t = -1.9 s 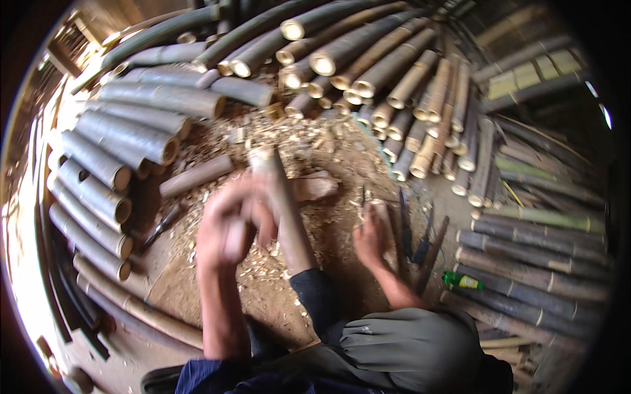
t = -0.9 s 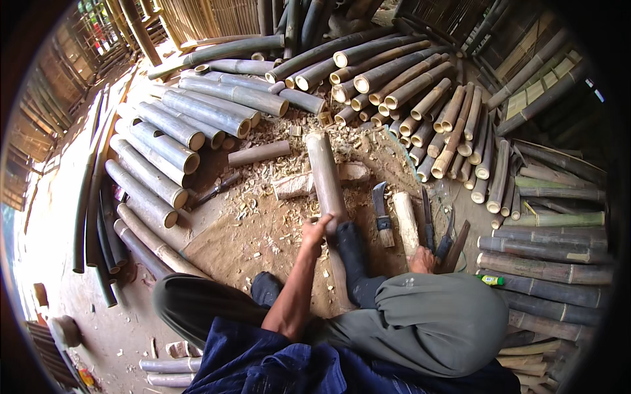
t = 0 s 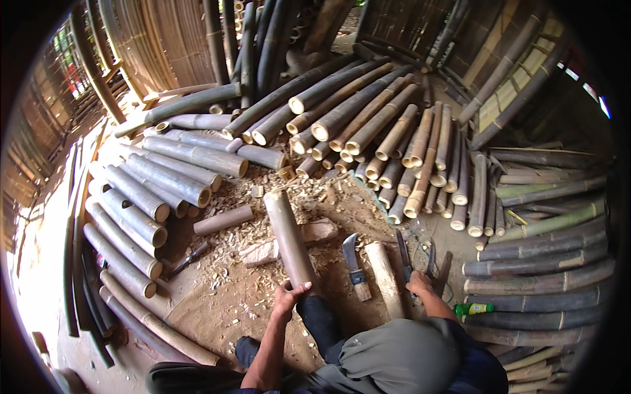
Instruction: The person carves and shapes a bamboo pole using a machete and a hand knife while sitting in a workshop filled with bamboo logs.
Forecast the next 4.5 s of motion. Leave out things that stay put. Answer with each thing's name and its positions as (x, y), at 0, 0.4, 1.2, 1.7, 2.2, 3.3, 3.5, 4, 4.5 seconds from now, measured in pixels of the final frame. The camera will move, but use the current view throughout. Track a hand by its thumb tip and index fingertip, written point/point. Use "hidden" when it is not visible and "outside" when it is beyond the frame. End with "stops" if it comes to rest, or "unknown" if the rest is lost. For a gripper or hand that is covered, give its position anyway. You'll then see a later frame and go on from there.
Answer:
straight machete with black handle: (404, 258) (397, 251) (308, 249) (307, 238) (307, 238) (342, 249) (343, 279) (309, 222) (315, 216)
long dark brown bamboo pole: (141, 332) (141, 332) (145, 353) (134, 284) (220, 265) (168, 233) (274, 153) (361, 231) (354, 227)
left hand: (308, 284)/(302, 280) (288, 278)/(279, 275) (170, 339)/(164, 345) (164, 291)/(168, 271) (220, 247)/(222, 218) (234, 215)/(218, 197) (325, 202)/(289, 168) (357, 239)/(338, 197) (340, 222)/(327, 193)
right hand: (405, 285)/(413, 280) (389, 279)/(394, 278) (332, 280)/(334, 274) (249, 293)/(242, 259) (337, 276)/(313, 236) (337, 251)/(336, 244) (333, 257)/(331, 255) (335, 264)/(334, 261) (337, 265)/(338, 261)

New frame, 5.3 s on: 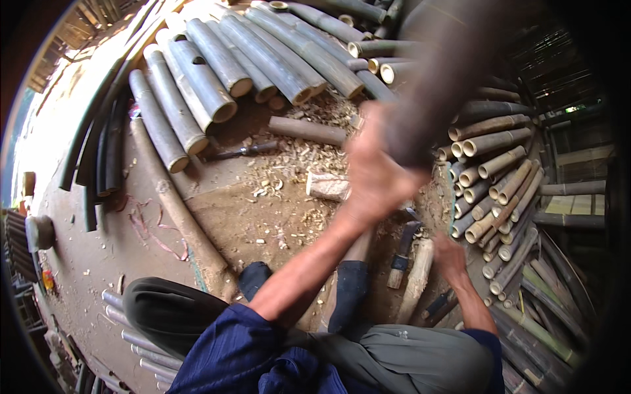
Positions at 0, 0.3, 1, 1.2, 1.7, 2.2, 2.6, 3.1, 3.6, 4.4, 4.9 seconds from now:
straight machete with black handle: (438, 217) (454, 254) (406, 228) (399, 205) (360, 160) (379, 202) (386, 222) (400, 256) (312, 167) (293, 166) (299, 160)
curved hook-bladed knife: (402, 255) (402, 255) (402, 255) (402, 255) (402, 255) (402, 255) (402, 255) (402, 255) (400, 244) (434, 257) (437, 260)
long dark brown bamboo pole: (434, 94) (162, 162) (169, 219) stops
left hand: (409, 157)/(389, 117) (188, 145)/(175, 150) (230, 164)/(220, 148) (346, 225)/(349, 182) (366, 190)/(363, 192) (377, 236)/(380, 234) (376, 259)/(378, 257) (373, 285)/(377, 281) (322, 200)/(322, 198) (307, 189)/(304, 197) (319, 184)/(314, 191)
right hand: (438, 241)/(439, 241) (450, 254)/(445, 258) (403, 227)/(403, 219) (382, 215)/(383, 196) (338, 263)/(312, 269) (381, 247)/(362, 238) (381, 262)/(370, 248) (363, 268)/(363, 265) (387, 256)/(403, 254) (431, 270)/(442, 256) (400, 293)/(417, 291)

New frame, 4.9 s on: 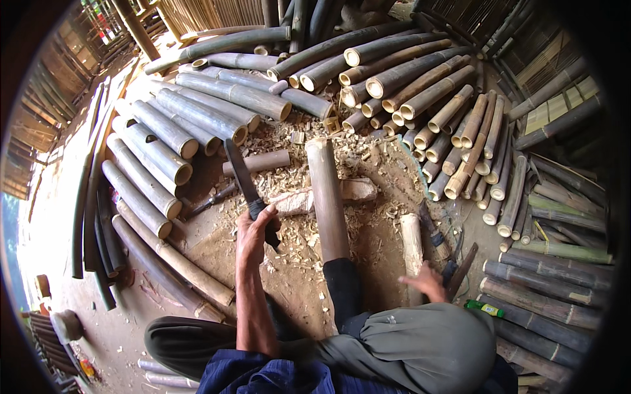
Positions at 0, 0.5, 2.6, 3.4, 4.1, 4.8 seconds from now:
straight machete with black handle: (249, 191) (288, 160) (382, 184) (286, 166) (304, 185) (304, 185)
pale frayed bamboo mallet: (413, 258) (438, 222) (398, 248) (418, 179) (407, 182) (397, 181)
left hand: (272, 204)/(273, 212) (280, 177)/(274, 194) (375, 234)/(363, 208) (276, 174)/(263, 177) (295, 187)/(273, 190) (296, 187)/(278, 189)
right hand: (406, 275)/(425, 267) (437, 249)/(432, 230) (378, 195)/(370, 188) (434, 217)/(438, 192) (410, 204)/(407, 178) (403, 209)/(398, 180)

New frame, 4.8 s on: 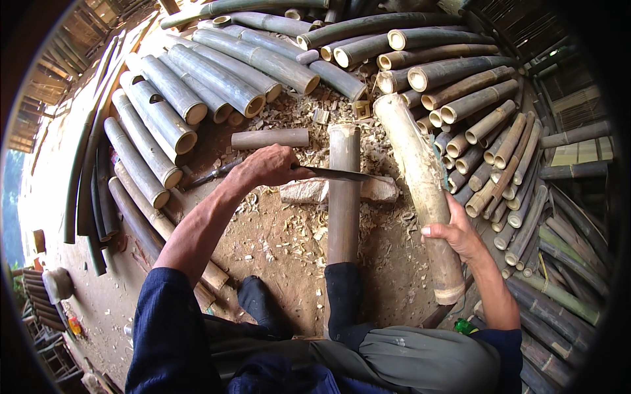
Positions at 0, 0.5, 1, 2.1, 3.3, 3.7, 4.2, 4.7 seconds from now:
straight machete with black handle: (318, 172) (319, 172) (320, 172) (319, 171) (315, 179) (348, 154) (308, 222) (309, 221)
pale frayed bamboo mallet: (426, 195) (424, 196) (423, 196) (370, 166) (367, 176) (458, 179) (426, 200) (413, 204)
left hand: (310, 174)/(289, 172) (313, 176)/(288, 174) (311, 175)/(287, 172) (314, 179)/(292, 171) (305, 190)/(284, 188) (319, 153)/(313, 146) (289, 228)/(280, 218) (289, 226)/(282, 219)
right hand: (427, 231)/(425, 191) (425, 231)/(424, 190) (423, 231)/(422, 190) (392, 182)/(403, 148) (376, 216)/(386, 172) (448, 218)/(438, 190) (421, 227)/(421, 209) (410, 238)/(415, 203)

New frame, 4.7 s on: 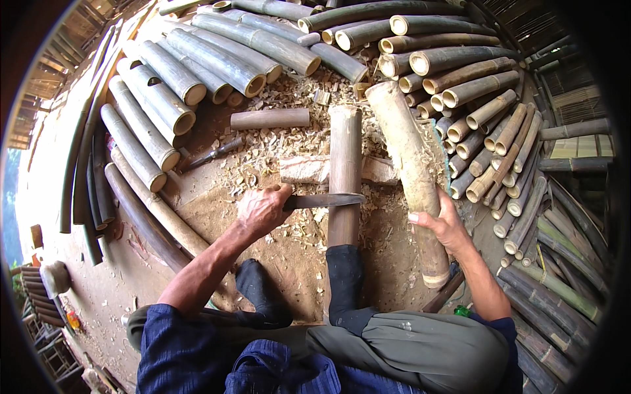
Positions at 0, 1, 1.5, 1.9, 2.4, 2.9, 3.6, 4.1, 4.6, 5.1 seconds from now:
straight machete with black handle: (310, 201) (310, 196) (306, 194) (311, 194) (305, 192) (303, 174) (299, 145) (312, 150) (318, 139) (318, 151)
pale frayed bamboo mallet: (416, 182) (368, 263) (377, 209) (366, 266) (380, 198) (375, 191) (395, 240) (421, 240) (418, 217) (424, 211)
left hand: (289, 206)/(282, 199) (284, 193)/(281, 193) (279, 192)/(279, 190) (282, 190)/(283, 187) (277, 191)/(277, 186) (291, 191)/(285, 181) (292, 159)/(273, 163) (304, 150)/(284, 151) stops
right hand: (414, 217)/(418, 183) (396, 221)/(390, 208) (407, 212)/(393, 194) (397, 223)/(392, 207) (402, 207)/(394, 185) (410, 206)/(420, 175) (379, 258)/(403, 250) (410, 257)/(417, 240) (406, 230)/(413, 216) (419, 237)/(415, 216)

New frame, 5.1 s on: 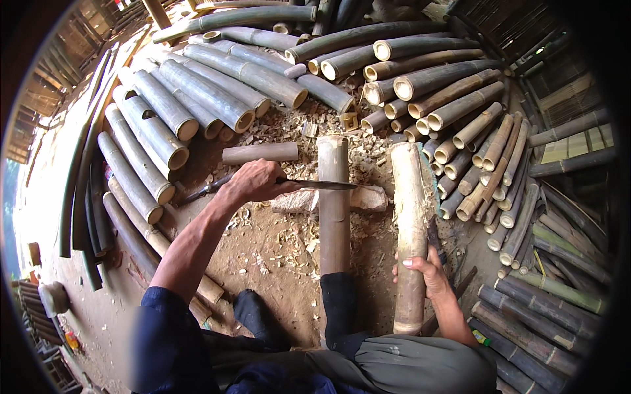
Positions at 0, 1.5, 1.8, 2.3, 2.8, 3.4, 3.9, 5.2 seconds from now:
straight machete with black handle: (308, 184) (309, 187) (295, 189) (297, 191) (300, 192) (315, 187) (302, 233) (300, 223)
pale frayed bamboo mallet: (412, 237) (434, 106) (403, 83) (389, 132) (370, 175) (429, 222) (411, 219) (375, 222)
left hand: (294, 187)/(276, 185) (300, 194)/(278, 189) (291, 196)/(267, 192) (293, 200)/(269, 196) (289, 205)/(272, 204) (293, 191)/(285, 182) (283, 242)/(275, 232) (275, 219)/(273, 220)
right hand: (408, 263)/(404, 242) (392, 181)/(407, 140) (416, 145)/(422, 99) (402, 179)/(415, 133) (373, 208)/(383, 168) (427, 239)/(420, 226) (403, 243)/(408, 218) (396, 233)/(382, 208)

